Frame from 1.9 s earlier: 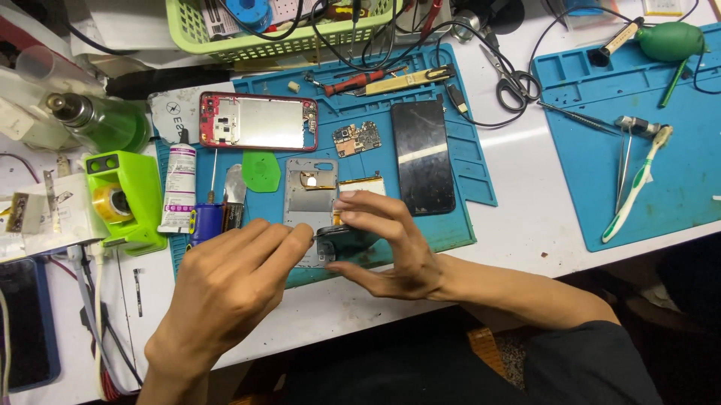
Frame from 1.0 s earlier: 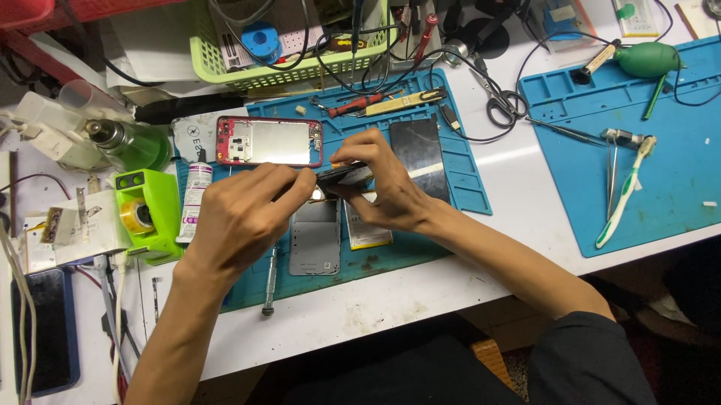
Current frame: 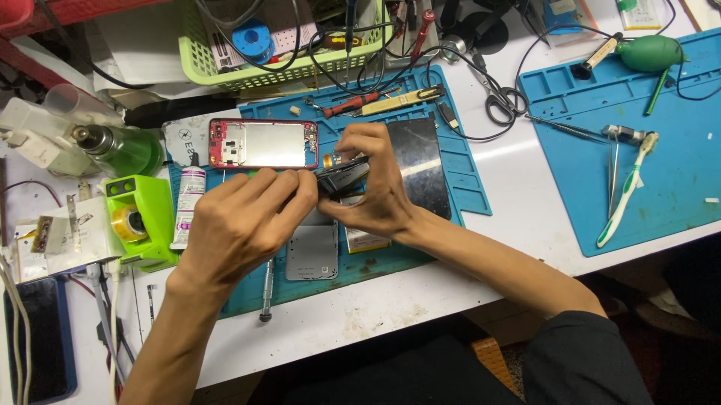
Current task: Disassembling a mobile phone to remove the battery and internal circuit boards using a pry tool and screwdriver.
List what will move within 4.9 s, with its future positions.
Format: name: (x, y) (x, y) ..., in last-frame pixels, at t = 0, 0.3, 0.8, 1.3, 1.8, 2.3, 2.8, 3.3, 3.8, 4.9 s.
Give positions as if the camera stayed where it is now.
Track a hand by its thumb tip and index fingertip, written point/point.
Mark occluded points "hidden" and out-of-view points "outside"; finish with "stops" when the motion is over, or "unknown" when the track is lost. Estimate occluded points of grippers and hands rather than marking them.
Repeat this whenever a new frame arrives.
phone display panel with orange flex cable: (342, 172) (342, 176) (341, 175) (341, 175) (336, 173) (334, 169) (333, 170) (327, 171) stops
thin metal pry tool with blue-grey grip: hidden hidden hidden hidden hidden (313, 168) (312, 169) (302, 179) (302, 174) hidden
left hand: (304, 178)/(308, 182) (301, 185)/(304, 193) (298, 181)/(308, 190) (299, 180)/(311, 187) (291, 173)/(307, 178) (299, 170)/(307, 176) (302, 172)/(307, 176) (290, 185)/(296, 186) (291, 178)/(294, 184) (291, 169)/(293, 176)
right hand: (316, 181)/(337, 148) (314, 185)/(358, 165) (315, 185)/(348, 168) (314, 187)/(341, 171) (313, 182)/(335, 168) (311, 181)/(335, 163) (312, 177)/(339, 164) (310, 181)/(339, 162) (306, 175)/(332, 160) (311, 183)/(326, 162)

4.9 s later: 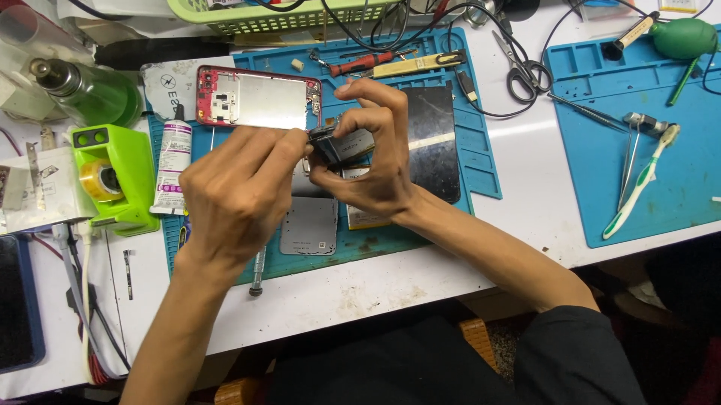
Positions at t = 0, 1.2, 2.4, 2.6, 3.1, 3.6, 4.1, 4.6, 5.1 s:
black phone midframe: (344, 144) (346, 140) (317, 120) (315, 119) (313, 118) (315, 112) (318, 113) (320, 118) (317, 119)
phone display panel with orange flex cable: (339, 138) (345, 144) (324, 129) (323, 128) (323, 126) (323, 120) (327, 123) (328, 129) (325, 131)
thin metal pry tool with blue-grey grip: hidden hidden (267, 113) (244, 141) (229, 135) (253, 146) hidden hidden hidden
left hand: (299, 131)/(300, 139) (303, 129)/(311, 150) (272, 96)/(247, 103) (256, 121)/(246, 87) (200, 109)/(255, 118) (247, 93)/(273, 113) (246, 103)/(272, 116) (260, 114)/(274, 124) (243, 89)/(258, 114)
right hand: (318, 150)/(341, 125) (320, 151)/(363, 131) (289, 133)/(326, 101) (295, 130)/(326, 100) (290, 127)/(321, 100) (287, 120)/(317, 96) (289, 126)/(320, 96) (286, 135)/(335, 103) (290, 132)/(331, 104)

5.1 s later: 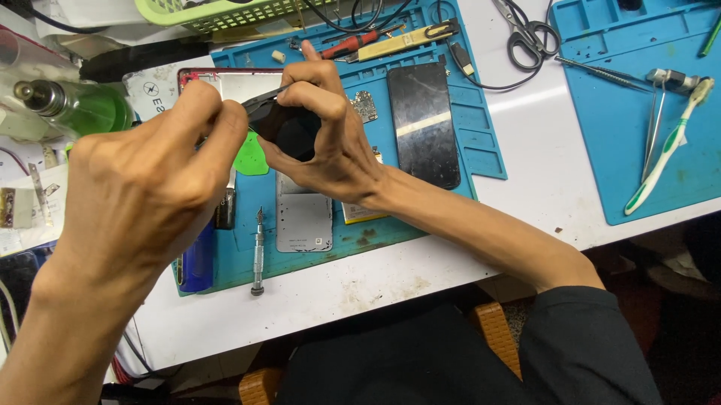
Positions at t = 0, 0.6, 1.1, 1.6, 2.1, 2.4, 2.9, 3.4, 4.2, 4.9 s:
black phone midframe: (279, 117) (278, 119) (276, 125) (280, 136) (287, 149) (288, 146) (287, 153) (289, 149) (282, 148) (299, 133)
phone display panel with orange flex cable: (290, 128) (289, 132) (285, 138) (288, 149) (294, 160) (295, 158) (293, 163) (293, 163) (289, 164) (312, 138)
thin metal pry tool with blue-grey grip: hidden hidden (241, 114) (244, 129) (250, 142) hidden hidden hidden (239, 164) (238, 168)
left hand: (192, 94)/(214, 119) (182, 96)/(200, 129) (196, 105)/(195, 118) (230, 129)/(202, 123) (241, 145)/(220, 136) (229, 149)/(234, 159) (231, 150)/(245, 165) (228, 148)/(245, 161) (245, 149)/(237, 165) (233, 158)/(227, 157)
right hand: (259, 131)/(288, 100) (255, 135)/(286, 106) (254, 144)/(284, 117) (260, 151)/(291, 132) (264, 162)/(294, 142) (269, 164)/(306, 135) (269, 174)/(303, 141) (269, 169)/(288, 150) (274, 163)/(289, 134) (293, 147)/(314, 88)

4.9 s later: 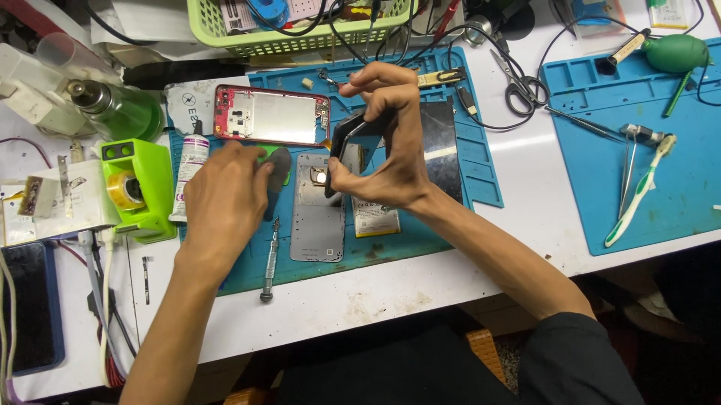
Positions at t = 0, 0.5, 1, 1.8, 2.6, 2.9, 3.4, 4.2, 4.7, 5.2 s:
black phone midframe: (347, 146) (359, 183) (350, 189) (350, 195) (323, 181) (324, 183) (305, 181) (300, 186) (287, 197) (275, 195)
phone display panel with orange flex cable: (357, 152) (369, 187) (361, 196) (363, 198) (340, 180) (355, 175) (361, 171) (345, 174) (354, 178) (349, 180)
left hand: (266, 167)/(260, 167) (355, 189)/(364, 142) (339, 200)/(360, 152) (359, 236)/(355, 149) (344, 203)/(313, 126) (344, 214)/(317, 133) (299, 190)/(310, 122) (306, 189)/(289, 112) (258, 172)/(303, 111) (268, 150)/(280, 164)
right hand: (337, 159)/(368, 110) (359, 198)/(379, 149) (345, 211)/(368, 156) (347, 231)/(363, 193) (339, 197)/(319, 136) (345, 169)/(330, 129) (351, 160)/(337, 151) (323, 200)/(327, 117) (343, 160)/(340, 157) (340, 164)/(336, 151)

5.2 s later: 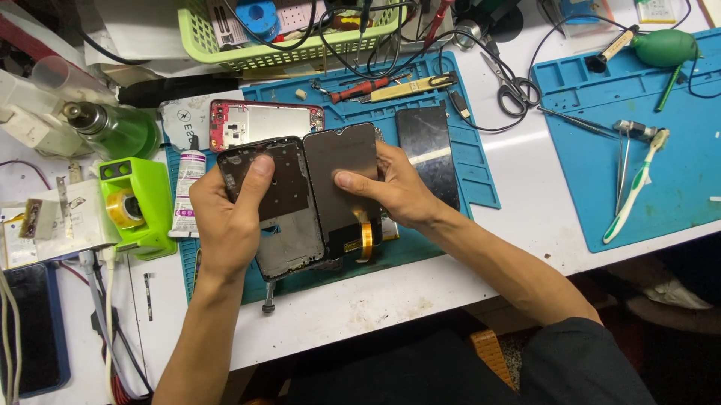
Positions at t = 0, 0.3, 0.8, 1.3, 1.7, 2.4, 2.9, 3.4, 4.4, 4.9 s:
black phone midframe: (272, 208) (274, 207) (250, 198) (242, 189) (265, 198) (288, 200) (317, 203) (336, 203) (348, 190) (378, 172)
phone display panel with orange flex cable: (344, 191) (345, 190) (359, 182) (391, 139) (377, 155) (366, 166) (370, 157) stops
blue rotary tool with metal shaft: (197, 266) (197, 266) (197, 266) (197, 266) (197, 266) (197, 266) (197, 266) (197, 266) (181, 278) (264, 285)
red phone housing with silver plate: (266, 124) (266, 124) (266, 124) (266, 124) (266, 124) (266, 124) (266, 124) (266, 128) (272, 150) (272, 150)
left hand: (263, 164)/(276, 177) (260, 163)/(275, 174) (223, 145)/(256, 147) (214, 138)/(233, 143) (246, 145)/(271, 154) (256, 154)/(290, 156) (285, 159)/(314, 171) (259, 159)/(254, 146) (204, 279)/(175, 273) (279, 298)/(270, 267)
right hand: (334, 176)/(330, 162) (337, 171)/(337, 160) (345, 165)/(344, 153) (399, 123)/(387, 102) (386, 153)/(381, 114) (376, 161)/(378, 130) (359, 186)/(357, 173) (337, 215)/(318, 208) (354, 201)/(318, 203) (431, 162)/(339, 191)

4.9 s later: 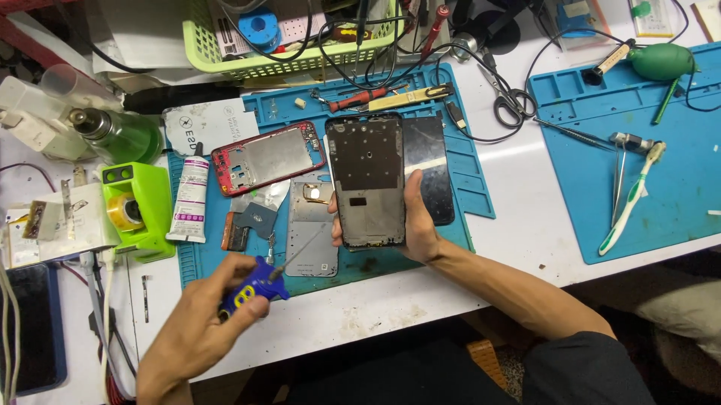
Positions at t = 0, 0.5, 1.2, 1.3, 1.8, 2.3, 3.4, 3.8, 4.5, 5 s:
black phone midframe: (367, 181) (411, 155) (429, 160) (430, 159) (431, 160) (429, 161) (429, 167) (428, 165) (428, 172) (424, 163)
blue rotary tool with metal shaft: (252, 290) (318, 291) (329, 292) (330, 292) (329, 292) (325, 289) (325, 290) (317, 290) (309, 287) (306, 284)
left hand: (269, 303)/(263, 272) (329, 299)/(321, 284) (341, 300)/(333, 278) (342, 299)/(334, 278) (342, 300)/(335, 275) (336, 295)/(327, 274) (335, 298)/(327, 282) (329, 296)/(321, 278) (320, 293)/(311, 275) (314, 289)/(306, 277)
right hand: (417, 172)/(330, 199) (456, 161)/(365, 133) (471, 176)/(377, 141) (472, 176)/(378, 141) (473, 176)/(376, 144) (470, 180)/(374, 147) (473, 185)/(373, 159) (473, 181)/(374, 156) (470, 191)/(373, 161) (465, 180)/(378, 149)

